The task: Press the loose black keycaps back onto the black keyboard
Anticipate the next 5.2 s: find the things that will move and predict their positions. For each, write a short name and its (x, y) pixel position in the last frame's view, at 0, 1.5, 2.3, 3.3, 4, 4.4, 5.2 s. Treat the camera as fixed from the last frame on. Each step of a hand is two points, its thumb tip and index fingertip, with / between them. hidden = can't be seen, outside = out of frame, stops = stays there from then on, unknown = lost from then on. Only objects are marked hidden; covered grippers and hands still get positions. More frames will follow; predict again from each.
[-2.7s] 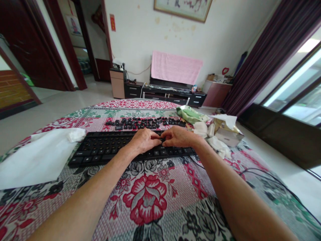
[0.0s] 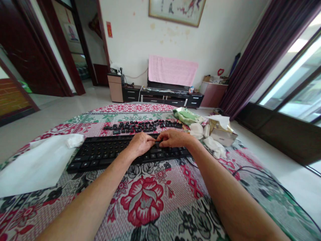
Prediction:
black keycap: hidden (155, 128) (153, 134) (151, 137) (152, 139) (152, 142) (152, 145)
left hand: (154, 142)/(157, 141) (149, 136)/(152, 136) (151, 136)/(153, 135) (149, 138)/(152, 137) (151, 138)/(151, 138) (149, 140)/(150, 142) (152, 144)/(151, 145)
right hand: (162, 146)/(157, 144) (156, 128)/(160, 130) (155, 136)/(160, 141) (154, 140)/(151, 139) (156, 144)/(154, 145) (157, 146)/(155, 148) (156, 147)/(154, 147)

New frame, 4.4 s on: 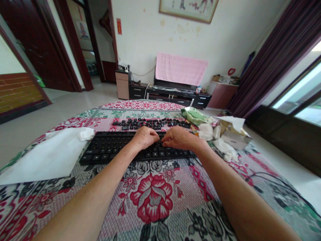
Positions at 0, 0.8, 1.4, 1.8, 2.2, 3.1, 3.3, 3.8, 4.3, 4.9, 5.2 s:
black keycap: hidden hidden hidden hidden hidden (158, 130) (158, 131) (156, 134) (158, 139) (158, 143) (157, 143)
left hand: (158, 138)/(158, 140) (161, 142)/(160, 143) (159, 144)/(159, 144) (160, 141)/(160, 143) (150, 132)/(150, 132) (152, 128)/(152, 129) (153, 131)/(154, 130) (155, 134)/(156, 135) (158, 141)/(159, 142) (156, 142)/(157, 144) (155, 141)/(156, 144)
right hand: (166, 144)/(164, 146) (165, 145)/(162, 145) (166, 143)/(165, 148) (166, 143)/(166, 147) (162, 128)/(161, 127) (160, 129)/(160, 128) (160, 133)/(159, 131) (157, 137)/(159, 136) (161, 139)/(161, 143) (161, 142)/(161, 146) (161, 143)/(161, 146)

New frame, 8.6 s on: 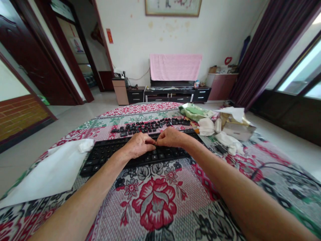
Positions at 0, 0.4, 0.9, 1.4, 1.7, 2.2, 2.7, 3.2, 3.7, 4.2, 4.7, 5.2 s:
left hand: (155, 148)/(157, 145) (156, 148)/(156, 145) (155, 146)/(156, 145) (155, 147)/(155, 146) (155, 146)/(155, 146) (154, 145)/(155, 146) (151, 140)/(153, 142) stops
right hand: (158, 144)/(162, 147) (159, 144)/(164, 147) (159, 144)/(161, 147) (159, 145)/(160, 147) (158, 145)/(159, 148) (160, 145)/(160, 147) (160, 146)/(156, 146) stops

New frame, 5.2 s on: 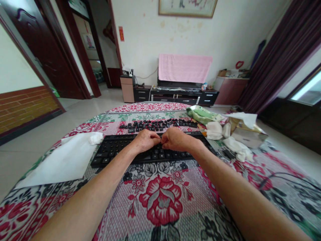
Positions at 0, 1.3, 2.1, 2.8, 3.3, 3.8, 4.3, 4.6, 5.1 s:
right hand: (165, 146)/(163, 147) (167, 146)/(165, 148) (168, 146)/(165, 149) (171, 142)/(170, 144) (169, 145)/(166, 147) (166, 145)/(164, 149) (166, 146)/(163, 148) (165, 146)/(163, 148) (166, 141)/(168, 148)

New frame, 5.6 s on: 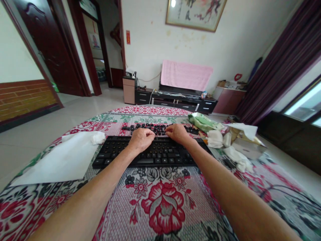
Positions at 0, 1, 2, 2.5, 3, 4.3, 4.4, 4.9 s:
black keycap: hidden (166, 134) (162, 135) (160, 139) (161, 143) hidden hidden hidden
left hand: (153, 135)/(155, 138) (154, 135)/(155, 138) (161, 135)/(161, 134) (159, 140)/(160, 138) (160, 147)/(161, 144) (160, 151)/(161, 150) (160, 149)/(161, 149) (152, 132)/(152, 134)
right hand: (167, 133)/(166, 132) (167, 134)/(168, 136) (162, 137)/(163, 137) (164, 141)/(161, 139) (166, 146)/(163, 147) (166, 140)/(165, 144) (166, 133)/(164, 135) (160, 131)/(165, 131)

